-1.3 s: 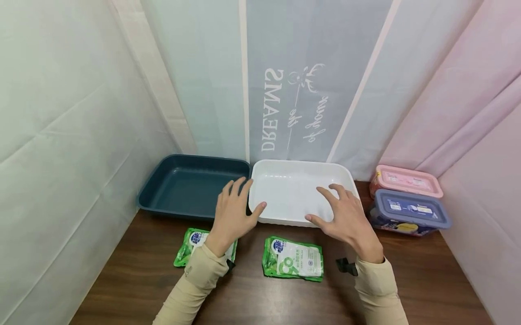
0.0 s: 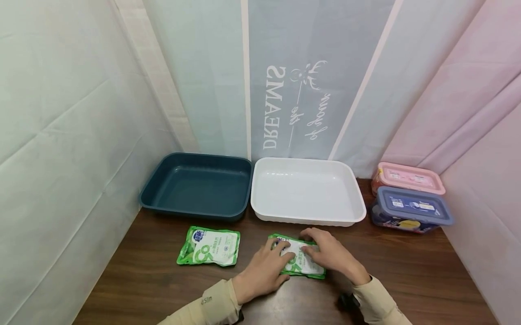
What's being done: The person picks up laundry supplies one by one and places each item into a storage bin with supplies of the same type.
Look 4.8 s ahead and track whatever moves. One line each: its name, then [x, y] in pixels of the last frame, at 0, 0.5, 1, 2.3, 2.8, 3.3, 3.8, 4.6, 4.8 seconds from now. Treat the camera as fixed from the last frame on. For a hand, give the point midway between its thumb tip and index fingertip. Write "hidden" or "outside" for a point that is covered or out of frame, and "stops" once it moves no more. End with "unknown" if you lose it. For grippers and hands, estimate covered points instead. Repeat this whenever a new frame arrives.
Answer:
green and white detergent pouch: [296, 257] [296, 261] [296, 263] [293, 253] [289, 240] [287, 218] [285, 200] [285, 179] [284, 176]
left hand: [297, 270] [296, 271] [291, 271] [284, 253] [283, 239] [279, 222] [276, 207] [272, 184] [272, 181]
right hand: [305, 245] [306, 255] [306, 256] [308, 250] [308, 240] [309, 223] [306, 210] [303, 191] [301, 186]

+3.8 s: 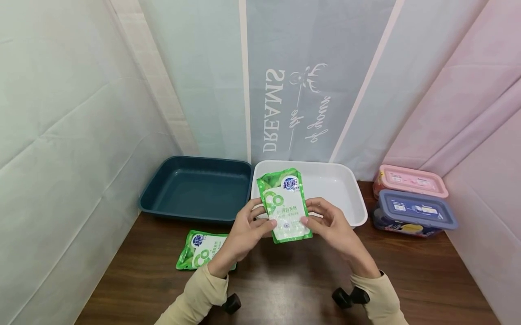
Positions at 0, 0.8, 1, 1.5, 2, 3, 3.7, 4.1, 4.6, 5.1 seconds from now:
green and white detergent pouch: [285, 205] [284, 183] [283, 180] [284, 172] [283, 171] [282, 186] [281, 191] [281, 194] [282, 198] [281, 198]
left hand: [275, 211] [272, 188] [271, 186] [272, 178] [275, 180] [275, 190] [278, 196] [281, 202] stops
right hand: [306, 215] [303, 195] [301, 190] [302, 181] [300, 180] [299, 194] [300, 200] [300, 203] stops

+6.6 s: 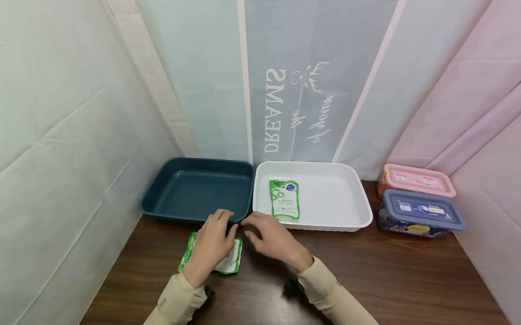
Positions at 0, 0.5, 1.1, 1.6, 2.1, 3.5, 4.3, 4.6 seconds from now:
green and white detergent pouch: [211, 254] [210, 253] [225, 255] [247, 262] [269, 269] [299, 269] [300, 267] [303, 271]
left hand: [239, 223] [227, 250] [242, 256] [265, 264] [272, 264] [288, 268] [292, 266] [293, 268]
right hand: [245, 232] [237, 256] [253, 261] [272, 255] [294, 265] [321, 277] [316, 272] [320, 276]

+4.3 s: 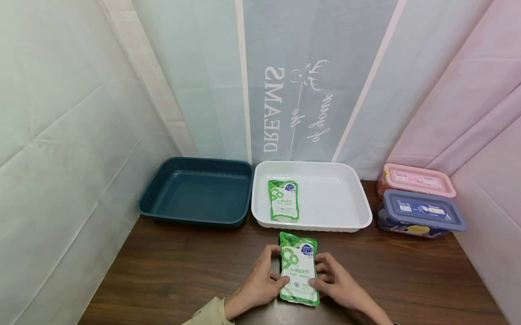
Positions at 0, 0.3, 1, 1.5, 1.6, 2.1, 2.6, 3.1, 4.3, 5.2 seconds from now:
green and white detergent pouch: [299, 268] [302, 272] [307, 264] [310, 244] [312, 239] [316, 222] [318, 209] [320, 197] [327, 183] [322, 196]
left hand: [291, 268] [292, 269] [297, 266] [303, 249] [304, 244] [307, 227] [309, 214] [310, 201] [320, 192] [317, 206]
right hand: [315, 273] [319, 277] [326, 269] [330, 248] [330, 244] [335, 226] [337, 213] [342, 200] [346, 190] [341, 201]

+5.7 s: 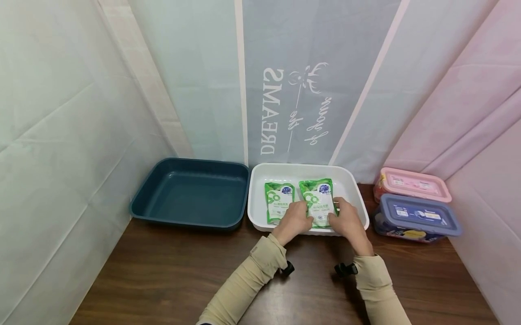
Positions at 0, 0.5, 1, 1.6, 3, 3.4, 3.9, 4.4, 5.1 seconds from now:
blue laundry pod box: [417, 218] [417, 218] [417, 218] [417, 218] [419, 230] [419, 238] [415, 247] [409, 254] [397, 259]
left hand: [315, 220] [315, 218] [315, 208] [318, 209] [329, 214] [334, 215] [343, 224] [351, 232] [359, 242]
right hand: [338, 207] [337, 208] [337, 203] [372, 190] [413, 214] [411, 221] [405, 231] [398, 238] [386, 244]

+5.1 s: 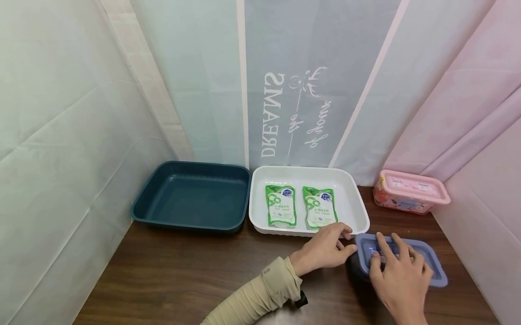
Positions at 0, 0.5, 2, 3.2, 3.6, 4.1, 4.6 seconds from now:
blue laundry pod box: [398, 260] [391, 261] [363, 261] [318, 258] [305, 259] [284, 261] [259, 248]
left hand: [360, 243] [359, 246] [333, 248] [289, 246] [275, 250] [255, 251] [227, 241]
right hand: [387, 245] [379, 248] [406, 261] [358, 262] [343, 265] [323, 267] [300, 252]

